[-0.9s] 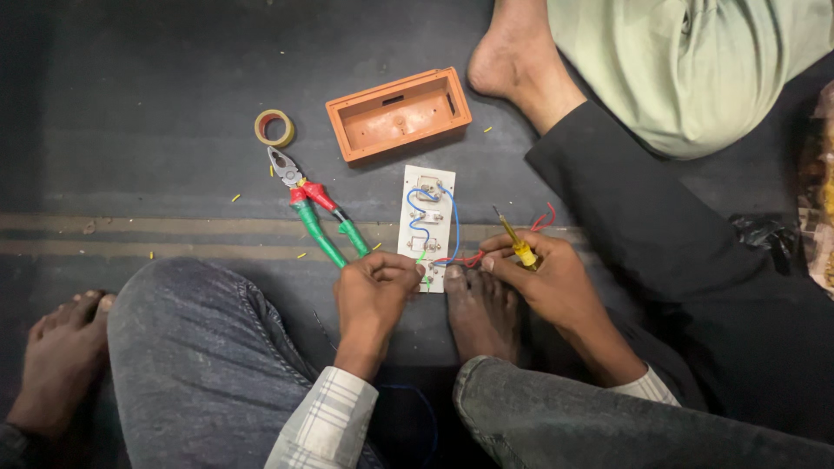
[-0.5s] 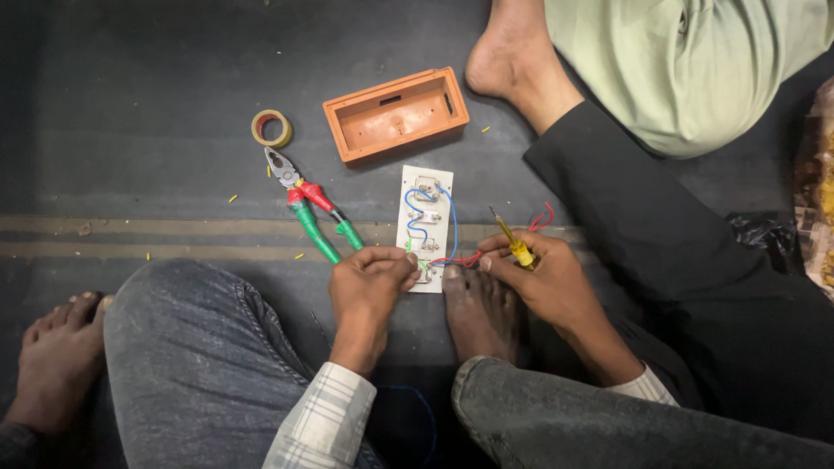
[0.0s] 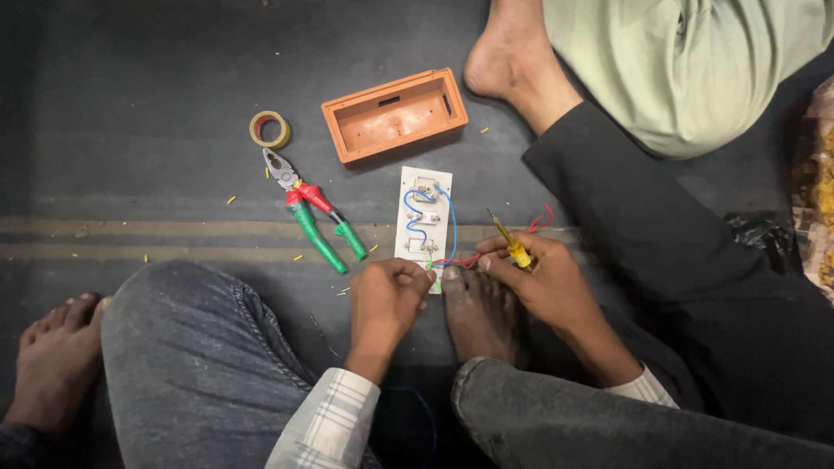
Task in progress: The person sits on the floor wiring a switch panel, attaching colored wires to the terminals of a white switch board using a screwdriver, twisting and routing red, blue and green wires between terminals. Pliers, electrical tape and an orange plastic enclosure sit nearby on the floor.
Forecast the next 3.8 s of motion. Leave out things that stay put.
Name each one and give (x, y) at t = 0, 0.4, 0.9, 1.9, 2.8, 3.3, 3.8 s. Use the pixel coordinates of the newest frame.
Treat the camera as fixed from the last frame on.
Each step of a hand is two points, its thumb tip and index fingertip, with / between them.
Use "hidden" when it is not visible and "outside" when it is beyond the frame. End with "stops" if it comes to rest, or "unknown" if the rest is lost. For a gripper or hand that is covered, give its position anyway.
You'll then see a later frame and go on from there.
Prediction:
yellow screwdriver: (513, 246) (510, 248) (511, 249) (510, 250) (504, 251) (499, 253) (475, 190)
green wire: (430, 266) (427, 262) (431, 261) (431, 258) (432, 253) (424, 249) hidden
red wire: (495, 250) (492, 250) (494, 253) (494, 253) (495, 250) (491, 251) (472, 251)
left hand: (430, 275)/(426, 282) (430, 270)/(425, 271) (435, 272)/(429, 270) (435, 267)/(427, 268) (433, 263)/(425, 266) (426, 258)/(417, 258) (423, 247)/(415, 248)
right hand: (486, 265)/(483, 254) (483, 265)/(479, 256) (483, 266)/(480, 257) (481, 267)/(477, 258) (476, 270)/(473, 261) (476, 273)/(471, 263) (460, 200)/(467, 193)

